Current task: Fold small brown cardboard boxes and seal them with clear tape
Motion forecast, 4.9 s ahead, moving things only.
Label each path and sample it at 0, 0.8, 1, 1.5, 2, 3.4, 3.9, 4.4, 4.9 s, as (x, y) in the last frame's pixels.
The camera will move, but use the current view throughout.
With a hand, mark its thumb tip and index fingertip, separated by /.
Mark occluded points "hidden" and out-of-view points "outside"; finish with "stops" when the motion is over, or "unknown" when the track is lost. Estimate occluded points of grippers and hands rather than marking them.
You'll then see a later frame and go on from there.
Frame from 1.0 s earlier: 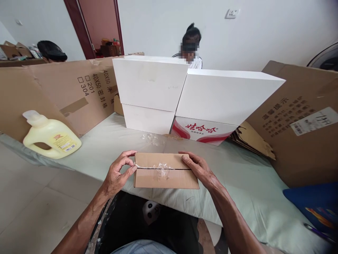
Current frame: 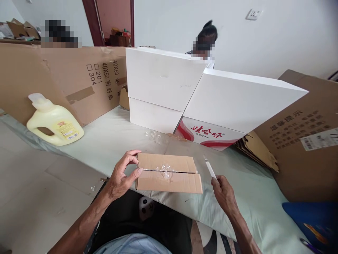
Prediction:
white craft knife: (211, 171) (184, 168) (183, 165) (184, 165) (184, 165) (177, 169) (174, 163) (225, 171) (223, 185)
strip of clear tape: (166, 171) (166, 171) (159, 165) (158, 165) (159, 165) (163, 163) stops
left hand: (139, 167)/(136, 166) (139, 168)/(142, 167) (138, 165)/(142, 167) (140, 159)/(139, 166) (145, 152)/(143, 159) (143, 179)/(144, 169) (146, 181)/(143, 170) (145, 176)/(141, 161) (146, 167)/(149, 161)
right hand: (212, 176)/(213, 181) (186, 171)/(191, 180) (186, 168)/(190, 177) (186, 168)/(190, 177) (186, 168)/(190, 178) (181, 168)/(183, 176) (177, 166)/(187, 174) (224, 177)/(221, 179) (190, 187)/(192, 165)

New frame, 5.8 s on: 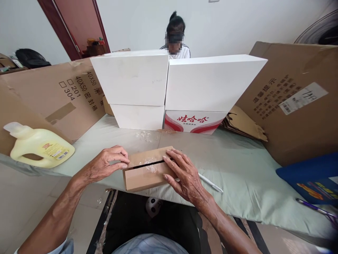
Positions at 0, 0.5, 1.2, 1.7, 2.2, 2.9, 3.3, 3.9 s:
left hand: (128, 163)/(131, 166) (126, 164)/(126, 170) (122, 166)/(123, 169) (134, 150)/(134, 156) (145, 146)/(148, 153) (147, 157)/(145, 164) stops
right hand: (165, 174)/(161, 157) (165, 174)/(161, 163) (165, 173)/(161, 163) (164, 172)/(159, 164) (164, 174)/(161, 166) stops

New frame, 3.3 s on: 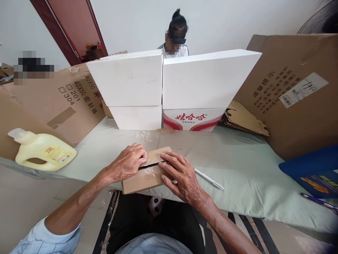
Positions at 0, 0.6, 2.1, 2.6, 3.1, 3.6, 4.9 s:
small brown cardboard box: (148, 170) (147, 171) (143, 179) (143, 176) (142, 172) (140, 167) (141, 168)
strip of clear tape: (148, 161) (149, 159) (156, 156) (177, 137) (125, 165) (141, 171) (142, 169)
left hand: (143, 155)/(141, 163) (145, 156)/(143, 163) (157, 148)/(157, 152) (168, 127)/(164, 131) (128, 149)/(130, 157) (140, 172)/(143, 173) (139, 162)/(141, 166)
right hand: (163, 173)/(158, 166) (164, 174)/(159, 167) (160, 176)/(156, 168) (160, 174)/(157, 166) (159, 172)/(157, 164) (157, 167)/(155, 165) (159, 161)/(154, 165)

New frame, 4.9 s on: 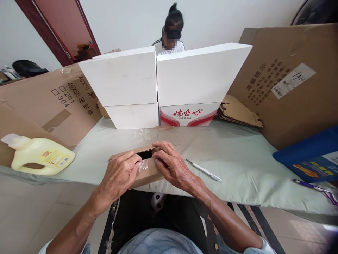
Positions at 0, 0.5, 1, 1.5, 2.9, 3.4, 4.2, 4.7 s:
small brown cardboard box: (140, 166) (141, 166) (140, 166) (140, 169) (139, 183) stops
strip of clear tape: (142, 167) (143, 166) (137, 169) (119, 162) (137, 142) (130, 146) (135, 168) (129, 167)
left hand: (138, 160)/(140, 164) (139, 160)/(140, 166) (135, 167)/(135, 175) (120, 151)/(123, 158) (140, 146)/(147, 136) (135, 144)/(138, 150) (146, 170)/(155, 147) (137, 146)/(138, 152)
right hand: (158, 158)/(153, 161) (158, 158)/(152, 161) (158, 157)/(154, 160) (160, 155)/(155, 151) (141, 144)/(144, 153) (136, 152)/(139, 146) (141, 154)/(146, 159) (142, 158)/(130, 166)

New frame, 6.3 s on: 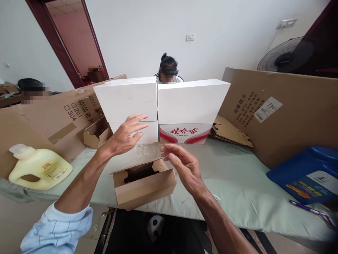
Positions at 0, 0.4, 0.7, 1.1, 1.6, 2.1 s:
strip of clear tape: (143, 135) (143, 126) (141, 134) (142, 149) stops
left hand: (140, 131)/(149, 127) (136, 125)/(138, 129) (134, 130)/(138, 134) (128, 133)/(138, 131) (135, 147)/(133, 147) (120, 169)/(123, 169)
right hand: (170, 153)/(164, 147) (171, 160)/(166, 155) (172, 162)/(167, 158) (170, 162)/(165, 158) (167, 171)/(162, 164) (162, 188)/(162, 186)

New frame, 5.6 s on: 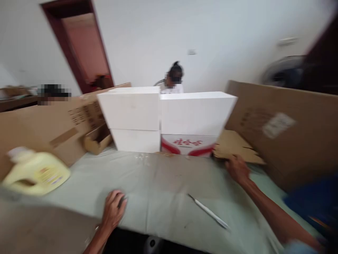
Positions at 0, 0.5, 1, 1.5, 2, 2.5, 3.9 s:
small brown cardboard box: (236, 147) (226, 147) stops
small brown cardboard box: (98, 139) (98, 139) (96, 138) (94, 140) (88, 146) (90, 175) (143, 191)
left hand: (123, 200)/(125, 199) (113, 187)/(115, 180) (101, 147)/(96, 140) (90, 151)/(88, 146) (81, 157)/(83, 155) (66, 194)/(67, 192) unknown

